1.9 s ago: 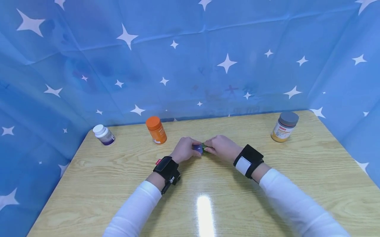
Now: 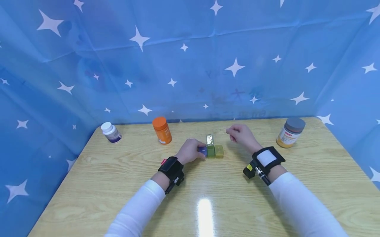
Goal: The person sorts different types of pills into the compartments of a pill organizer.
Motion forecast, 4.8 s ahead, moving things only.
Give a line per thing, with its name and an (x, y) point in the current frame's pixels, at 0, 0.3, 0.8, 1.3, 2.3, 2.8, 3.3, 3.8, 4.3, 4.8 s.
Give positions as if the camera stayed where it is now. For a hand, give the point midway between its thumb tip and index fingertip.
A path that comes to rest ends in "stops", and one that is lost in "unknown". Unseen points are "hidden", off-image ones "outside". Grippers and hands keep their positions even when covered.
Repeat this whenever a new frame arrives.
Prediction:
orange pill bottle: (163, 134) (163, 134) (163, 134) (173, 136) (213, 182) stops
orange bottle cap: (159, 123) (159, 123) (159, 123) (169, 124) (212, 168) stops
left hand: (206, 151) (198, 137) (159, 119) (176, 129) (218, 172) (216, 173) (218, 175) (217, 172) (215, 172) (217, 174)
right hand: (227, 133) (232, 139) (236, 146) (236, 151) (217, 154) (205, 167) (207, 172) (212, 162) (204, 166) (204, 167)

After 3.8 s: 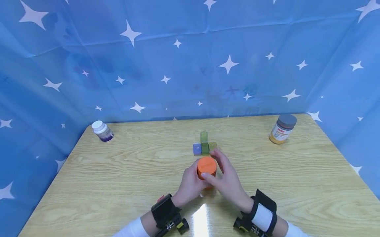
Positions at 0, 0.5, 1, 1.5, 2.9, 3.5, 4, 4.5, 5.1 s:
orange bottle cap: (207, 166) (205, 167) (206, 167) (205, 167) (205, 166) (219, 151) (272, 162) (265, 164) (274, 169)
right hand: (206, 160) (198, 163) (198, 165) (201, 165) (203, 166) (216, 146) (268, 164) (256, 162) (199, 169)

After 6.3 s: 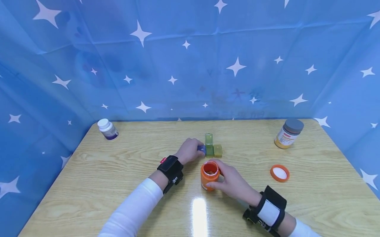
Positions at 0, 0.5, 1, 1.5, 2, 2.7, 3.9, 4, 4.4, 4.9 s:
orange pill bottle: (210, 178) (222, 145) (228, 142) (226, 142) (228, 142) (215, 178) stops
left hand: (204, 150) (204, 149) (204, 149) (204, 149) (204, 149) (204, 149) (204, 141) (209, 153) (221, 169) (222, 171)
right hand: (205, 172) (218, 145) (217, 142) (215, 141) (217, 142) (210, 172) (210, 177) (209, 178) (210, 177) (231, 170)

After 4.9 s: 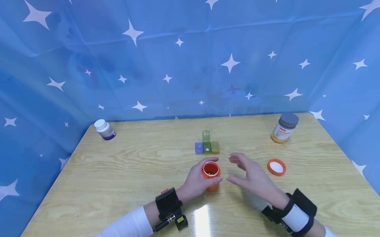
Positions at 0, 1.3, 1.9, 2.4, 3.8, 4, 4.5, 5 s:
orange bottle cap: (277, 167) (272, 165) (232, 165) (229, 166) (208, 166) (209, 167) stops
right hand: (227, 166) (268, 166) (229, 166) (224, 167) (204, 167) (205, 168) (207, 170) (206, 171)

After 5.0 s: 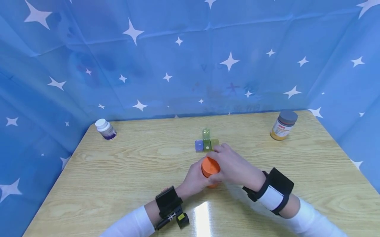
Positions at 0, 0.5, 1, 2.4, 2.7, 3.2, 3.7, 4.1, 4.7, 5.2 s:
orange pill bottle: (211, 178) (212, 178) (212, 179) (212, 178) (212, 178) (211, 177) (228, 164) (288, 144) stops
orange bottle cap: (211, 167) (212, 165) (211, 165) (213, 166) (212, 166) (211, 165) (233, 153) (295, 133) stops
left hand: (217, 168) (219, 169) (218, 170) (217, 169) (218, 169) (218, 170) (212, 176) (210, 182) (207, 181) (199, 151)
right hand: (207, 168) (208, 159) (205, 164) (206, 165) (209, 168) (208, 172) (226, 160) (284, 139) (286, 142) (253, 127)

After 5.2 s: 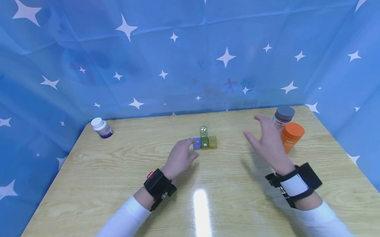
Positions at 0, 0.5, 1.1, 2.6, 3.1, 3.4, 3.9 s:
three-color pill organizer: (205, 142) (204, 141) (203, 141) (197, 141) (200, 141) (197, 142) (203, 141)
right hand: (250, 124) (205, 126) (202, 140) (197, 144) (196, 142) (196, 142) (196, 128)

